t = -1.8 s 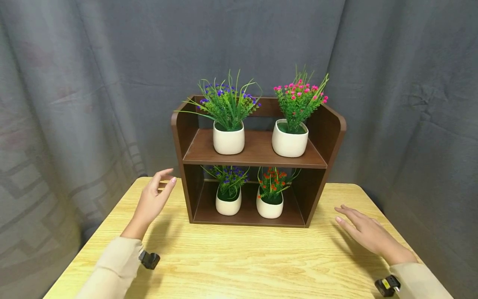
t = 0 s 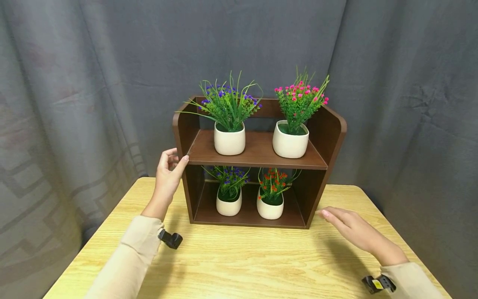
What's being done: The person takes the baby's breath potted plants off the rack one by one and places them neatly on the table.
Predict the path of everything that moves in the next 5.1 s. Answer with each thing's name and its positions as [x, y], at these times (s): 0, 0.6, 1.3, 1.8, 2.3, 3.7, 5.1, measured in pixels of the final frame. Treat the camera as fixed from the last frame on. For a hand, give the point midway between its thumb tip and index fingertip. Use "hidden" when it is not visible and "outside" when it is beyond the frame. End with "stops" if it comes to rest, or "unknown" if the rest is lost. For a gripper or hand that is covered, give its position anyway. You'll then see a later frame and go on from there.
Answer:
right hand: [327, 214] [315, 200] [315, 177] [309, 161] [307, 144] [298, 126] [297, 130]

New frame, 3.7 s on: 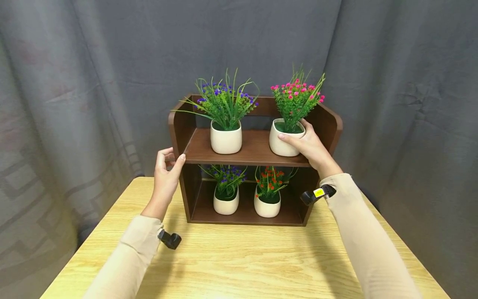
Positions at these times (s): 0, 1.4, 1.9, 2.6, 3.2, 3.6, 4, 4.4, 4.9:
pink flower plant in white pot: [291, 121] [291, 123] [292, 125] [297, 131] [306, 137] [311, 142] [319, 147] [327, 153] [339, 166]
right hand: [294, 125] [294, 128] [294, 132] [298, 138] [308, 145] [311, 152] [319, 158] [324, 166] [334, 183]

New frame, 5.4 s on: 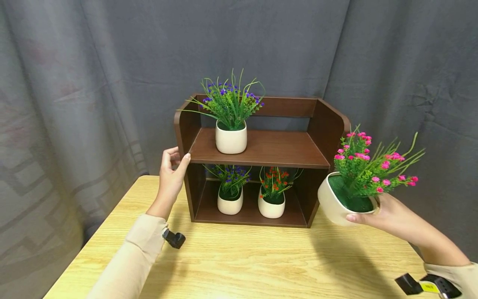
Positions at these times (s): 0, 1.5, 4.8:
pink flower plant in white pot: [358, 184] [372, 222] hidden
right hand: [356, 200] [376, 235] unknown

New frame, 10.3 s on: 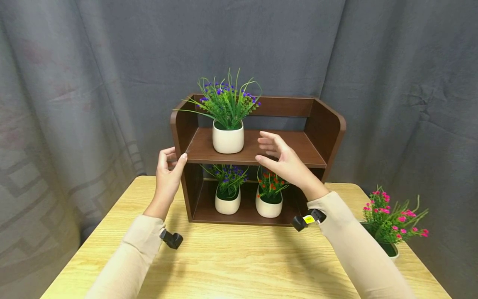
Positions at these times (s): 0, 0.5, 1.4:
right hand: [261, 145] [250, 132] unknown

